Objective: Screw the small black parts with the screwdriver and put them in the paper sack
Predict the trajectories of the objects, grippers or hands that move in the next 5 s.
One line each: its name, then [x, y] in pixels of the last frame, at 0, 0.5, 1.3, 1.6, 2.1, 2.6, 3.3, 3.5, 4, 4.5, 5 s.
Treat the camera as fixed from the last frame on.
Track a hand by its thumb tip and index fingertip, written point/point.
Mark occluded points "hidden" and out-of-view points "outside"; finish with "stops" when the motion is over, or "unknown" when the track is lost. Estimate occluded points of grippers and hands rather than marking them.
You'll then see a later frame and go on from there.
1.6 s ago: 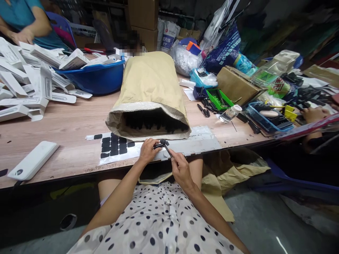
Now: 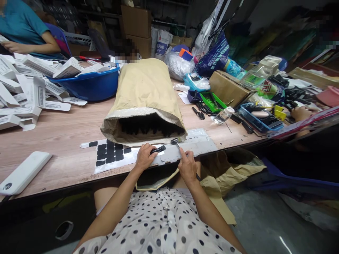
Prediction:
small hammer with black handle: [182, 154] [182, 154] [180, 154] [180, 154] [180, 154] [180, 154] [181, 154] [177, 156] [175, 157] [176, 156] [171, 158]
small black plastic part: [157, 150] [166, 177] hidden hidden hidden hidden hidden hidden hidden hidden hidden
small black plastic part: hidden hidden hidden hidden [147, 140] [155, 147] [155, 147] [155, 148] [155, 146] [156, 146] [156, 150]
left hand: [155, 152]/[157, 150] [162, 177]/[166, 176] [165, 142]/[164, 141] [162, 137]/[161, 138] [148, 141]/[147, 141] [156, 149]/[157, 147] [155, 148]/[157, 146] [155, 149]/[157, 146] [154, 146]/[157, 146] [154, 147]/[157, 147] [157, 151]/[158, 148]
right hand: [184, 157]/[179, 148] [184, 158]/[178, 148] [182, 158]/[177, 148] [181, 159]/[176, 148] [182, 158]/[177, 148] [181, 158]/[177, 148] [181, 157]/[178, 148] [176, 159]/[174, 149] [175, 159]/[171, 151] [175, 159]/[172, 150] [171, 161]/[166, 152]

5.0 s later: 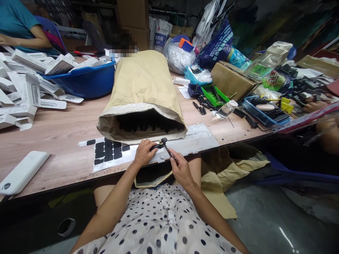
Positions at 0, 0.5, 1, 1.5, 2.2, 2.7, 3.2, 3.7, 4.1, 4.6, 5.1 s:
small hammer with black handle: [171, 155] [172, 155] [169, 156] [168, 155] [180, 151] [179, 152] stops
small black plastic part: [156, 147] [156, 147] [154, 146] [155, 146] [156, 145] [156, 144] [157, 144] [162, 174] hidden hidden hidden
left hand: [156, 148]/[158, 145] [157, 148]/[158, 146] [155, 147]/[156, 146] [155, 148]/[156, 146] [155, 147]/[157, 145] [154, 145]/[157, 145] [153, 143]/[156, 147] [159, 175]/[161, 174] [152, 176]/[152, 177] [158, 133]/[157, 133] [155, 144]/[155, 142]
right hand: [171, 158]/[166, 149] [172, 158]/[168, 149] [170, 158]/[164, 149] [170, 157]/[163, 148] [181, 153]/[176, 144] [180, 157]/[175, 147] stops

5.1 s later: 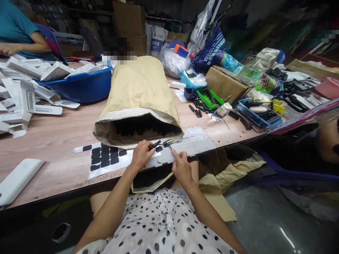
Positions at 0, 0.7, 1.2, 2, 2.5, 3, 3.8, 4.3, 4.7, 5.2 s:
small hammer with black handle: [175, 155] [168, 160] [165, 161] [179, 153] stops
small black plastic part: [155, 145] [154, 150] [153, 150] [156, 149] [156, 149] [164, 172] hidden hidden hidden hidden
left hand: [153, 147]/[153, 146] [154, 152]/[155, 150] [153, 152]/[155, 151] [153, 151]/[154, 149] [152, 151]/[155, 149] [158, 172]/[162, 169] [149, 180]/[148, 179] [145, 134]/[145, 133] unknown
right hand: [176, 160]/[171, 150] [169, 164]/[163, 154] [166, 164]/[160, 154] [180, 156]/[176, 147] stops

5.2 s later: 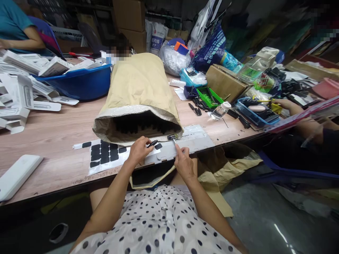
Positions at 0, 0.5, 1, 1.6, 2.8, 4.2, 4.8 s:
small hammer with black handle: [179, 150] [180, 150] [168, 158] [165, 158] [180, 152] stops
left hand: [150, 145]/[150, 144] [153, 150]/[153, 148] [152, 150]/[154, 148] [153, 150]/[154, 149] [151, 146]/[154, 146] [151, 146]/[153, 147] [145, 175]/[145, 177]
right hand: [178, 154]/[174, 145] [178, 153]/[178, 143] [169, 160]/[164, 150] [166, 160]/[159, 149] [180, 154]/[177, 144] [182, 155]/[184, 138] [180, 162]/[176, 151]

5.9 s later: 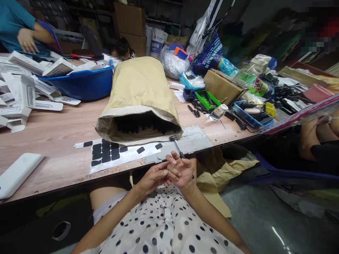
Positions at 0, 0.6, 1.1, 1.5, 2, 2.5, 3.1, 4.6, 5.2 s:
small hammer with black handle: [181, 153] [181, 153] [181, 153] [181, 153] [181, 153] [181, 153] [180, 152] [169, 156] [170, 154]
small black plastic part: hidden hidden hidden hidden hidden [159, 146] [154, 148] stops
left hand: [170, 171]/[176, 166] [167, 172]/[167, 170] [168, 171]/[170, 165] [170, 164]/[171, 157] [169, 170]/[169, 166] [154, 153]/[155, 145] [154, 151]/[155, 148] [154, 151]/[155, 149] [151, 153]/[154, 149]
right hand: [179, 159]/[171, 154] [176, 162]/[166, 161] [174, 162]/[165, 162] [171, 144]/[167, 142] [176, 131]/[175, 131] [162, 149]/[159, 147] [179, 152]/[180, 148] [171, 160]/[163, 150] [172, 158]/[165, 147]

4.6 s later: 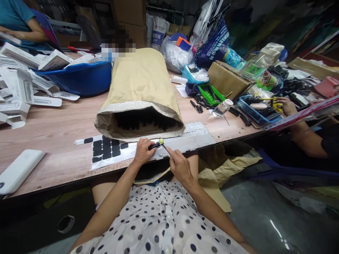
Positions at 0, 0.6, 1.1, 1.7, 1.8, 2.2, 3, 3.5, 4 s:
small hammer with black handle: [169, 153] [171, 151] [173, 152] [169, 152] [167, 153] [165, 154] [178, 150] [181, 147] [179, 143]
right hand: [172, 156]/[164, 146] [173, 154]/[166, 144] [172, 154]/[167, 144] [169, 155]/[163, 145] [167, 157]/[161, 147] [167, 158]/[160, 148] [177, 152]/[173, 142] [182, 149]/[176, 140] [180, 145]/[175, 137]

